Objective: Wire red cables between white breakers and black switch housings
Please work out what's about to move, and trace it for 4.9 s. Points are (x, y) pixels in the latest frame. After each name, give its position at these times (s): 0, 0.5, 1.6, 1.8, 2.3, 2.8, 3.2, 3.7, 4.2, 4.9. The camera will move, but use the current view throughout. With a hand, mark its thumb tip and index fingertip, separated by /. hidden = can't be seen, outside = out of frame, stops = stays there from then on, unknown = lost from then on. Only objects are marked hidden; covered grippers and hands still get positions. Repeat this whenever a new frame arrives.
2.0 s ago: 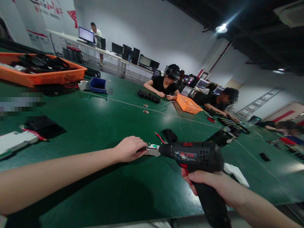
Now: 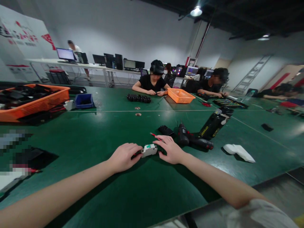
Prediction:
short red cable with metal lugs: (154, 135) (157, 137) (160, 144) (163, 150) (162, 150) stops
right hand: (161, 152)/(154, 142) (160, 144)/(160, 140) (163, 148)/(159, 146) (163, 152)/(161, 147) (163, 151)/(163, 151) (164, 151)/(165, 151) (165, 150)/(166, 151) (165, 150)/(165, 151) (162, 149)/(162, 150) (162, 150)/(160, 149)

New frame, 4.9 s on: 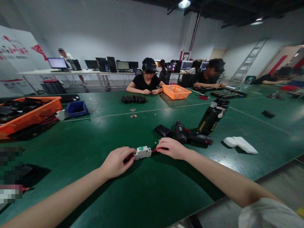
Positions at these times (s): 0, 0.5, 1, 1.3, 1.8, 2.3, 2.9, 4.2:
black and red cordless drill: (186, 135) (186, 135) (181, 132) (179, 128) (195, 136) (188, 148) (186, 149) (184, 129)
right hand: (159, 151)/(157, 150) (180, 129)/(177, 127) (183, 138)/(186, 135) (181, 134)/(186, 132) (199, 140)/(187, 148) (190, 157)/(181, 164) (189, 159)/(178, 163) (182, 134)/(190, 132)

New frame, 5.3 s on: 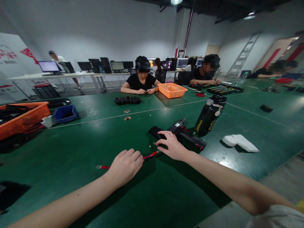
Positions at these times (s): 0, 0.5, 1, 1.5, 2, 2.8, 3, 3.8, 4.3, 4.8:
short red cable with metal lugs: (151, 155) (151, 155) (151, 155) (151, 155) (151, 155) (151, 155) (151, 155) (135, 157) stops
black switch housing: (156, 132) (157, 133) (157, 133) (156, 134) (156, 133) (157, 138) (157, 139) (159, 149) (155, 153) (153, 156)
left hand: (141, 160)/(141, 160) (133, 165)/(133, 162) (133, 165)/(133, 162) (129, 166)/(134, 162) (128, 165)/(132, 161) (128, 165)/(130, 162) (129, 165)/(131, 161) (127, 165)/(129, 161) (127, 165)/(128, 162) (126, 165)/(127, 163)
right hand: (159, 148)/(158, 146) (165, 147)/(165, 147) (165, 144)/(161, 140) (165, 145)/(160, 139) (164, 144)/(161, 140) (160, 147)/(158, 136) (161, 145)/(158, 134) (163, 136)/(166, 145) (159, 139)/(161, 146) (158, 141)/(162, 151)

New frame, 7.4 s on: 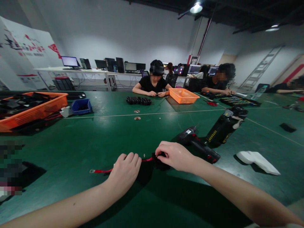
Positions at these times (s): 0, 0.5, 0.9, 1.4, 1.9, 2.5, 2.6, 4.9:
right hand: (159, 156)/(157, 157) (159, 159)/(158, 158) (160, 155)/(158, 155) (162, 156)/(160, 156) (162, 152)/(162, 153) (160, 152)/(158, 150) (160, 153)/(157, 150) unknown

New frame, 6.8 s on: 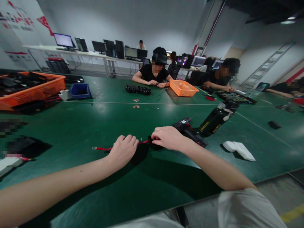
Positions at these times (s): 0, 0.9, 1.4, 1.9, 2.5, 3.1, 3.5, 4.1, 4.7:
right hand: (153, 142)/(155, 140) (160, 132)/(160, 131) (159, 129)/(155, 130) (156, 133)/(156, 132) (158, 134)/(156, 134) (157, 139)/(154, 139) stops

